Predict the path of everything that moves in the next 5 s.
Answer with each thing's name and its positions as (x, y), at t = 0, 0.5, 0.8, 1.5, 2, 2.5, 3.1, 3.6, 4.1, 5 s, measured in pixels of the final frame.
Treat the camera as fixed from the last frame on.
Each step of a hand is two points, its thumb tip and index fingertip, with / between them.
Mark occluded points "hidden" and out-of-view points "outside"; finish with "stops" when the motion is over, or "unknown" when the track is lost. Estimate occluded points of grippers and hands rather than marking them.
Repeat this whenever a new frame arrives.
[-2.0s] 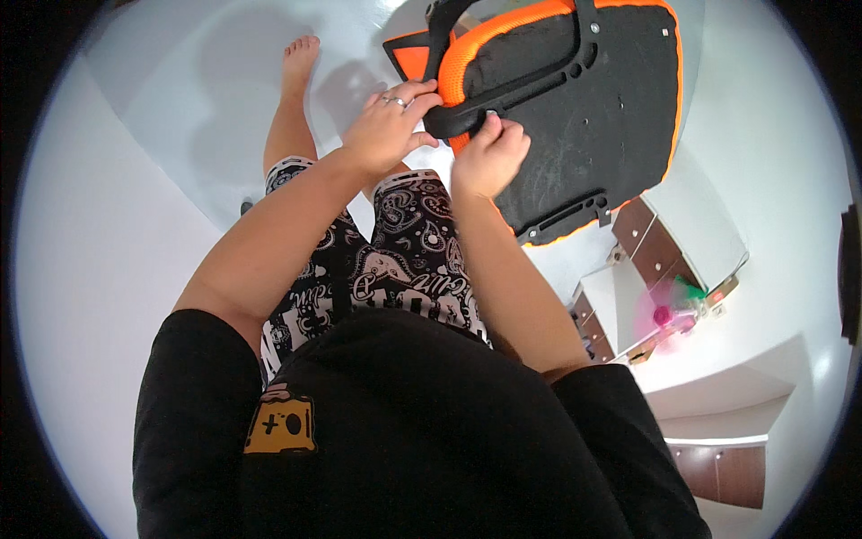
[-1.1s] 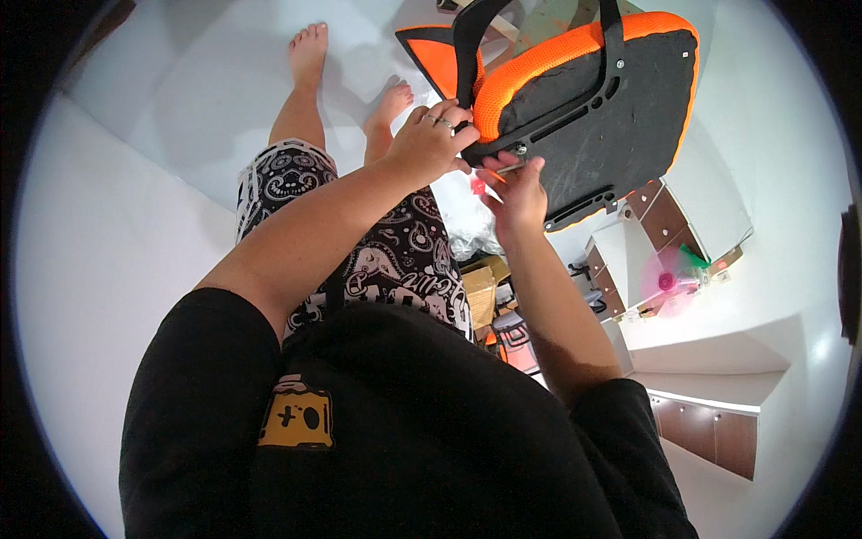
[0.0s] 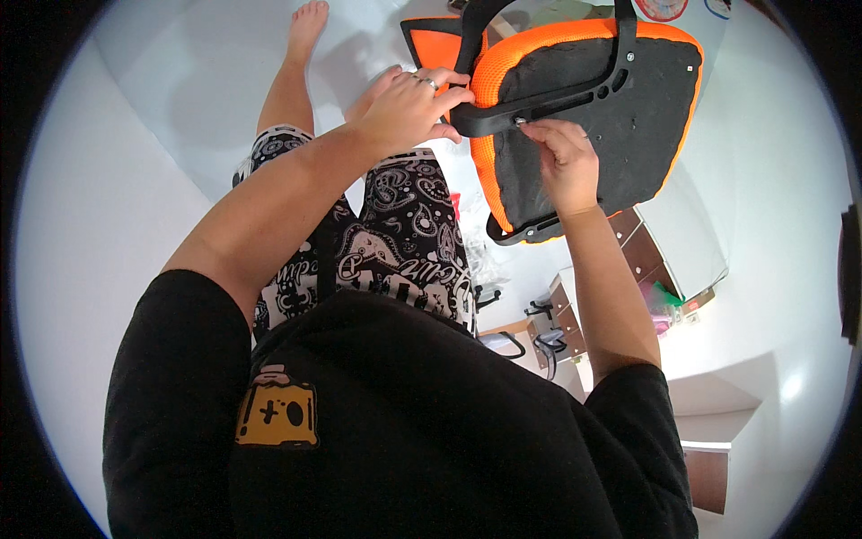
orange and black chair seat with armrests: (593, 121) (590, 119) (594, 121) (593, 126) (591, 128) (590, 126) (599, 115) (592, 114) (607, 110) (608, 111)
small metal hex key: (525, 125) (527, 129) (527, 135) (521, 153) (524, 136) (530, 149) (531, 142) (540, 143) (548, 145) hidden
left hand: (452, 137)/(464, 97) (448, 139)/(461, 97) (456, 149)/(471, 110) (459, 159)/(474, 124) (440, 146)/(457, 107) (459, 153)/(472, 119) (481, 154)/(490, 120) (480, 138)/(491, 103) (487, 151)/(496, 114) (465, 118)/(466, 92)
right hand: (540, 143)/(526, 128) (530, 136)/(540, 133) (521, 136)/(531, 151) (501, 144)/(507, 173) (534, 127)/(513, 137) (530, 150)/(539, 152) (538, 137)/(514, 137) (522, 126)/(548, 127) (563, 140)/(551, 143) (532, 101)/(503, 102)

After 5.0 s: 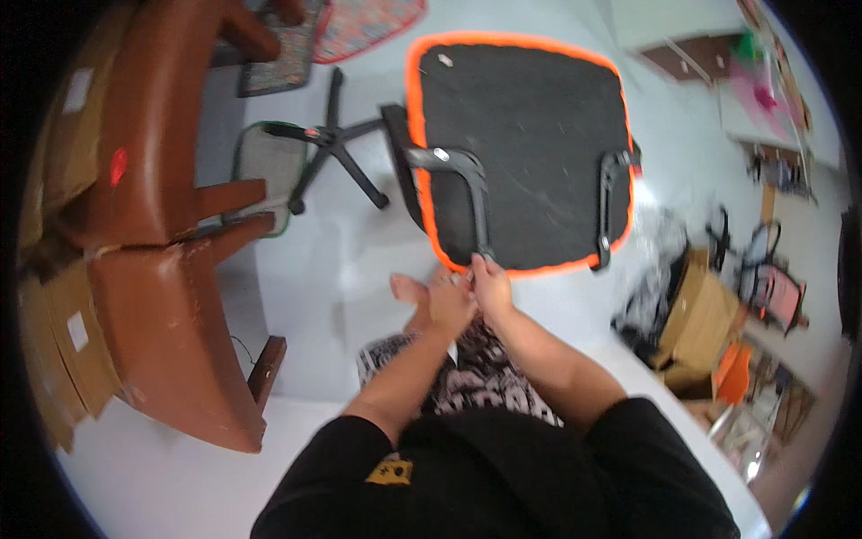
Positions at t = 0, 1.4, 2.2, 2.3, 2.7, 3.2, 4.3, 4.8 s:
orange and black chair seat with armrests: (523, 151) (563, 183) (563, 181) (561, 178) (560, 176) (563, 178) (569, 176) (571, 197)
small metal hex key: hidden (536, 273) hidden hidden hidden hidden hidden (557, 273)
left hand: (475, 294)/(462, 281) (502, 205)/(517, 156) (501, 198)/(518, 150) (500, 197)/(516, 149) (495, 193)/(513, 145) (502, 195)/(511, 145) (512, 201)/(517, 154) (528, 207)/(528, 161)
right hand: (475, 261)/(469, 279) (533, 278)/(536, 280) (536, 273)/(533, 273) (536, 272)/(533, 272) (537, 274)/(534, 269) (527, 259)/(514, 254) (553, 253)/(553, 251) (560, 276)/(569, 273)

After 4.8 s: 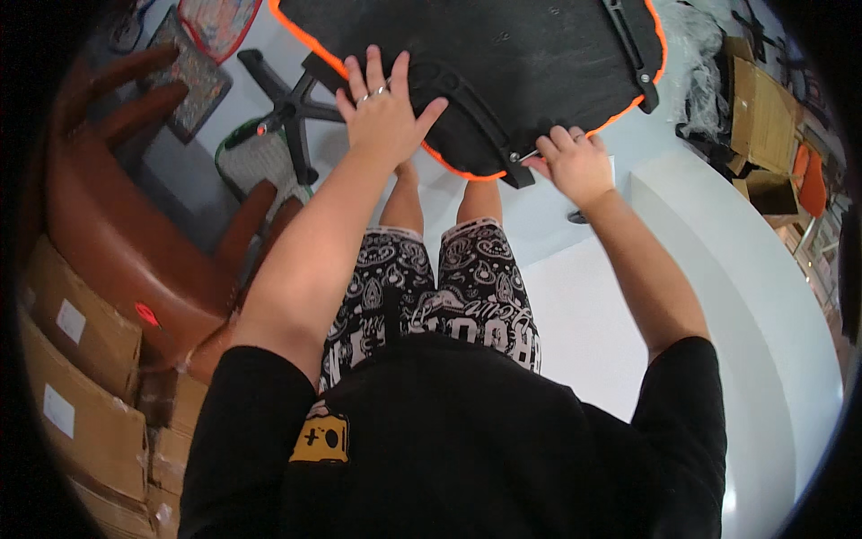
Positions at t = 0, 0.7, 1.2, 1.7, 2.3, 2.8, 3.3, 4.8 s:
orange and black chair seat with armrests: (492, 54) (494, 59) (493, 52) (492, 46) (507, 67) (505, 64) (502, 61) (515, 63)
small metal hex key: (527, 156) (513, 147) (523, 153) (531, 159) (524, 154) (517, 154) (513, 145) (541, 129)
right hand: (531, 159)/(545, 149) (522, 143)/(498, 140) (505, 144)/(527, 161) (543, 148)/(539, 161) (519, 158)/(531, 181) (522, 145)/(498, 158) (512, 146)/(541, 166) (525, 136)/(541, 147)

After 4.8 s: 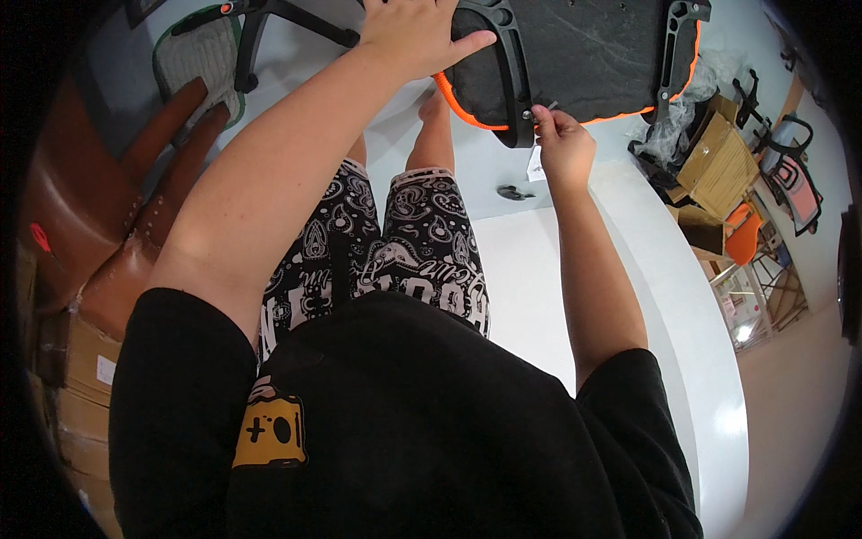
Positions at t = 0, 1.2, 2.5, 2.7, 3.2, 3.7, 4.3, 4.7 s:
orange and black chair seat with armrests: (579, 40) (571, 20) (566, 18) stops
small metal hex key: (550, 106) hidden (521, 132) (526, 133) (538, 133) (538, 134) (516, 125) (554, 96)
right hand: (534, 107)/(539, 122) (538, 120)/(540, 110) (519, 137)/(542, 136) (530, 126)/(545, 139) (547, 131)/(523, 142) (530, 138)/(552, 149) (530, 125)/(508, 130) (548, 107)/(529, 112)

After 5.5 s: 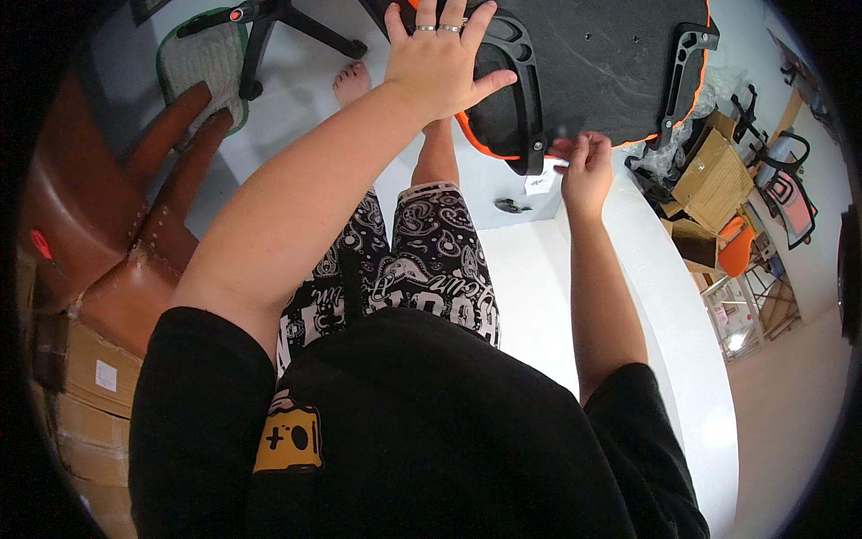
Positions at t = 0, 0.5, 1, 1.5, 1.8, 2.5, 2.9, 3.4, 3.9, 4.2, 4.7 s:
orange and black chair seat with armrests: (586, 57) (584, 59) (582, 61) (580, 63) (576, 66) (571, 65) stops
small metal hex key: (555, 156) (546, 152) (553, 160) (544, 153) (542, 156) (535, 158) (544, 160) (536, 160) (529, 160) stops
right hand: (576, 134)/(573, 136) (557, 143)/(552, 148) (540, 160)/(548, 153) (553, 138)/(556, 147) (551, 139)/(555, 150) (540, 142)/(546, 141) (543, 158)/(545, 151) (542, 157)/(542, 155) (537, 163)/(538, 158) stops

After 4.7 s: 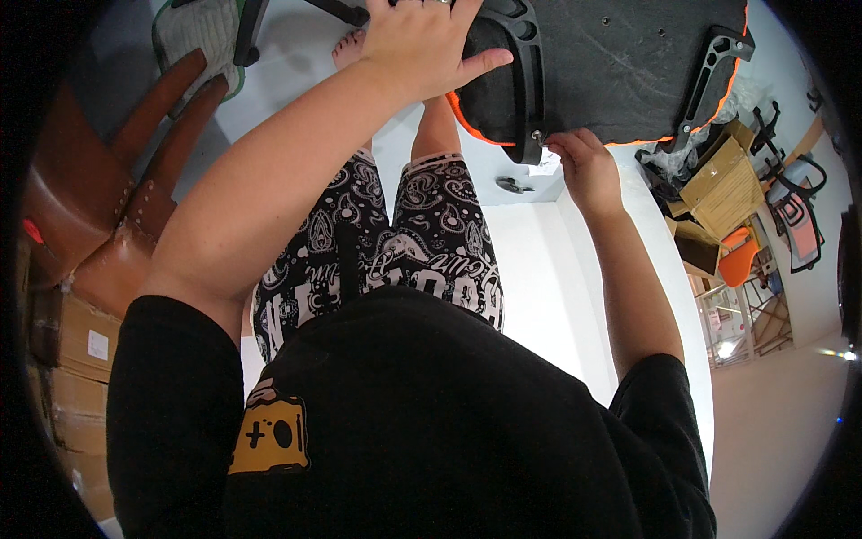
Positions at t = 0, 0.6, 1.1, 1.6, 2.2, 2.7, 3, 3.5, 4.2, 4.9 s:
orange and black chair seat with armrests: (599, 51) (597, 52) (593, 50) (594, 53) (590, 60) (583, 38) (584, 31) (573, 28) (548, 15) outside
small metal hex key: (544, 144) (541, 141) (539, 139) (534, 140) (535, 149) (536, 156) (527, 151) (547, 137) (532, 129) hidden
right hand: (554, 146)/(551, 140) (556, 142)/(548, 134) (543, 144)/(550, 139) (534, 146)/(544, 144) (532, 147)/(513, 144) (521, 162)/(540, 164) (522, 153)/(552, 151) (567, 126)/(535, 145) (529, 134)/(540, 118) (520, 107)/(518, 97)

